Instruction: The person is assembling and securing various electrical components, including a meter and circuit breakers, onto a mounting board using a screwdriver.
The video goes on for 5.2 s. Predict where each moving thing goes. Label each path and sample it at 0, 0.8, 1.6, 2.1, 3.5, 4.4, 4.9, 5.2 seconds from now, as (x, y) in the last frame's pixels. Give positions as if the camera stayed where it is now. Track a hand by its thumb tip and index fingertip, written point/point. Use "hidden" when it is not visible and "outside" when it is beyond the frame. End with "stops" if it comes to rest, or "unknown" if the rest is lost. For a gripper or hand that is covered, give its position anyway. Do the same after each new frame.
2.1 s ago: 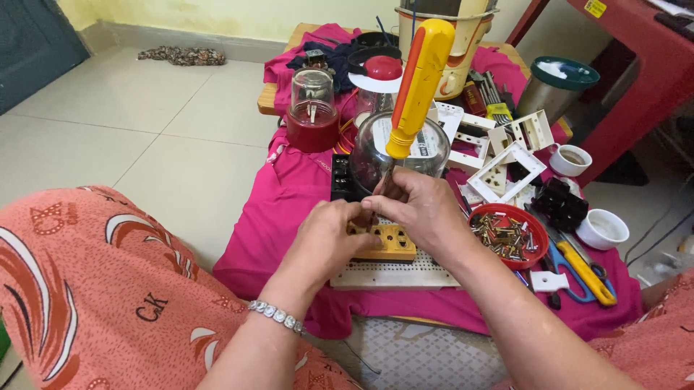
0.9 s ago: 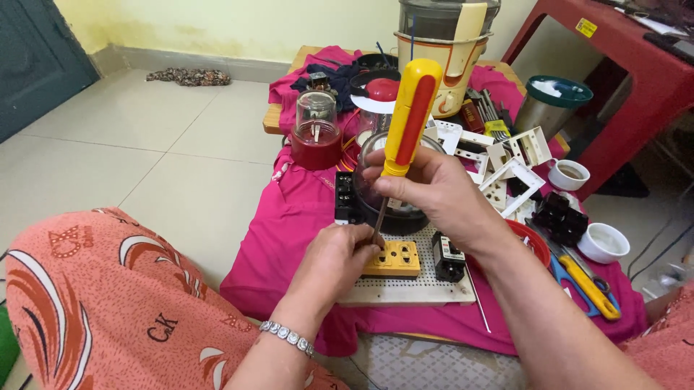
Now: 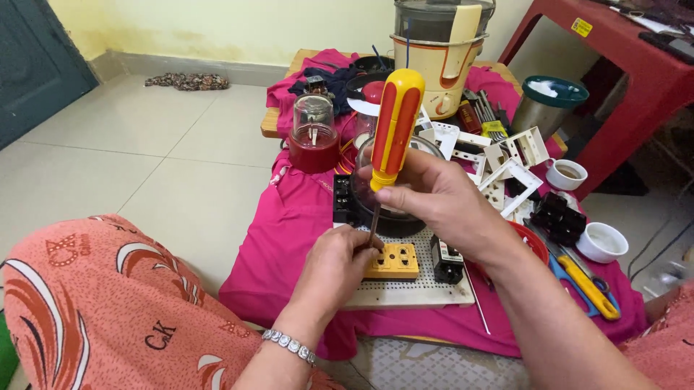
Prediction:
yellow and red screwdriver: (391, 149) (387, 155) (388, 154) (386, 153) (385, 146) (391, 131) (472, 122) (521, 128)
left hand: (372, 256)/(377, 250) (371, 261)/(372, 254) (368, 261)/(372, 252) (367, 259)/(373, 249) (366, 259)/(373, 249) (373, 288)/(372, 244) (385, 288)/(369, 244) (394, 294)/(376, 247)
right hand: (382, 199)/(366, 157) (367, 206)/(369, 160) (369, 200)/(364, 159) (367, 198)/(369, 162) (346, 128)/(353, 111) (363, 167)/(357, 134) (434, 152)/(433, 129) (477, 155)/(475, 133)

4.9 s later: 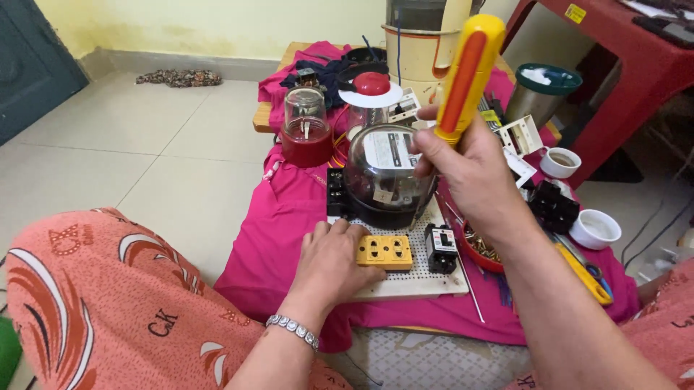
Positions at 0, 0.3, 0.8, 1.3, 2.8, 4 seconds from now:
yellow and red screwdriver: (459, 106) (508, 111) (463, 129) (445, 136) (414, 137) (404, 139)
left hand: (379, 275)/(362, 233) (387, 281)/(369, 235) (388, 281)/(375, 239) (389, 283)/(376, 240) (382, 252)/(379, 242) (380, 279)/(370, 240)
right hand: (422, 137)/(421, 115) (465, 139)/(462, 118) (425, 158)/(422, 133) (406, 161)/(406, 135) (380, 183)/(392, 142) (387, 191)/(376, 153)

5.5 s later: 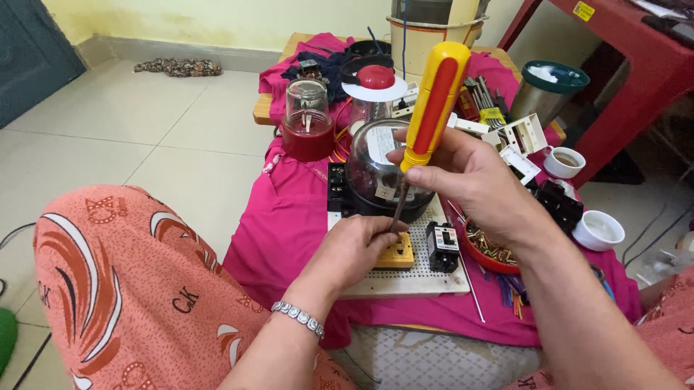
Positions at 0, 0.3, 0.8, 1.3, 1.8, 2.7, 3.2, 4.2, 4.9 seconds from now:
yellow and red screwdriver: (426, 132) (428, 134) (422, 135) (430, 134) (420, 135) (422, 137) (480, 99) (590, 138) (615, 147)
left hand: (392, 240)/(402, 232) (394, 241)/(402, 234) (392, 278)/(386, 228) (397, 274)/(382, 235) (401, 272)/(381, 237) (401, 273)/(382, 236) (405, 276)/(384, 233) (371, 269)/(359, 218) (382, 268)/(362, 221)
right hand: (413, 178)/(398, 136) (406, 181)/(402, 142) (397, 185)/(397, 149) (400, 159)/(405, 103) (389, 98)/(401, 90) (392, 105)/(400, 108) (451, 61)/(466, 60) (600, 91)/(595, 103) outside/(640, 120)

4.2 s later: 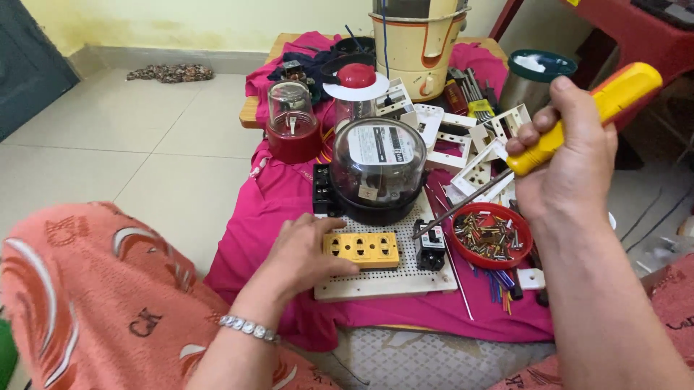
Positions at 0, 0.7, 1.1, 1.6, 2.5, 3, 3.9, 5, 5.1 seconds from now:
yellow and red screwdriver: (558, 135) (589, 141) (574, 172) (511, 185) (502, 189) (505, 192) (512, 198) stops
white perforated board with meter and yellow socket: (378, 226) (378, 226) (378, 226) (378, 226) (378, 226) (378, 226) (377, 231) (362, 223) (364, 224)
small black circuit breaker with white label: (429, 245) (429, 245) (429, 245) (429, 245) (429, 245) (429, 245) (429, 245) (399, 247) (398, 249)
left hand: (353, 276)/(341, 224) (364, 275)/(344, 226) (391, 272)/(372, 223) (389, 278)/(375, 232) (401, 275)/(382, 232) (368, 246)/(344, 224) (315, 236)/(309, 241) (298, 218)/(301, 217) (296, 213)/(298, 220)
right hand: (568, 85)/(566, 97) (669, 96)/(617, 111) (616, 165)/(581, 171) (559, 187)/(509, 186) (552, 173)/(511, 171) (481, 168)/(469, 176) (452, 270)/(450, 259) (412, 257)/(423, 249) (407, 264)/(417, 247)

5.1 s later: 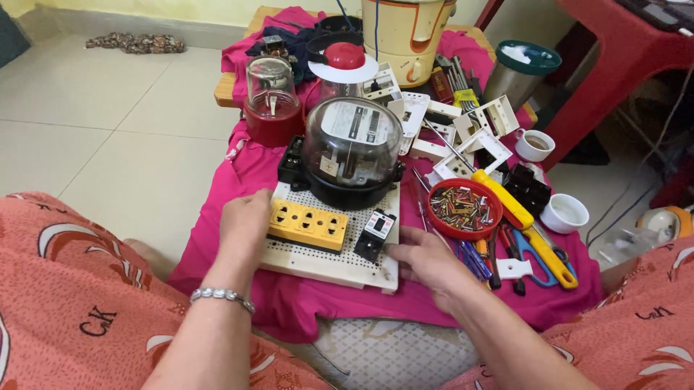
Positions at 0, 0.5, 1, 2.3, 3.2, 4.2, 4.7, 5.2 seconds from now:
white perforated board with meter and yellow socket: (340, 208) (332, 208) (322, 216) stops
small black circuit breaker with white label: (375, 234) (365, 224) (365, 226) (369, 241) (370, 243) (375, 250) stops
left hand: (271, 195)/(273, 202) (259, 215)/(272, 220) (287, 210)/(290, 208) (352, 280)/(352, 211) (352, 283)/(353, 214) (357, 282)/(357, 219) (360, 283)/(358, 220) (362, 284)/(360, 218)
right hand: (383, 249)/(394, 232) (379, 247)/(387, 222) (391, 219)/(391, 210) (372, 259)/(373, 222) (376, 259)/(373, 223) (382, 266)/(379, 230) (381, 266)/(378, 230) (423, 223)/(417, 213)

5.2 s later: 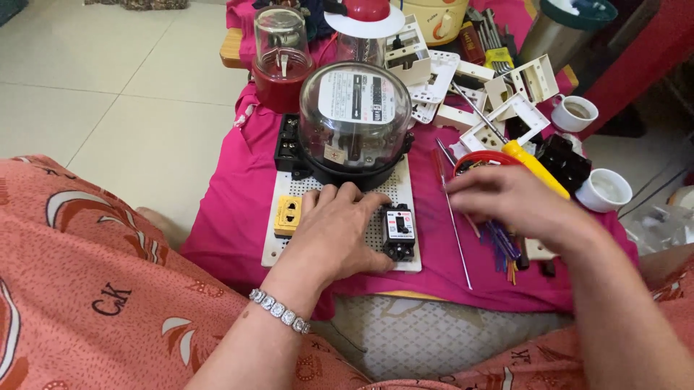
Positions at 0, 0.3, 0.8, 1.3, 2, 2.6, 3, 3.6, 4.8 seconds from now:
small black circuit breaker with white label: (399, 232) (399, 232) (399, 232) (399, 232) (399, 232) (387, 216) (398, 228) (399, 239) (397, 233)
red bowl of screws: (488, 173) (492, 187) (475, 185) (455, 200) (469, 179) (438, 190) (457, 193) (456, 208) (453, 206)
left hand: (385, 269)/(384, 197) (385, 271)/(382, 197) (385, 275)/(383, 199) (385, 274)/(383, 200) (388, 271)/(380, 197) (371, 251)/(369, 185) (381, 263)/(383, 194) (380, 273)/(385, 202) (391, 270)/(385, 200)
right hand: (454, 205)/(446, 194) (526, 185)/(541, 212) (513, 192)/(511, 206) (492, 196)/(495, 203) (504, 188)/(497, 206) (470, 193)/(476, 200) (489, 205)/(495, 211) (486, 216)/(488, 224) (484, 212)/(470, 204)

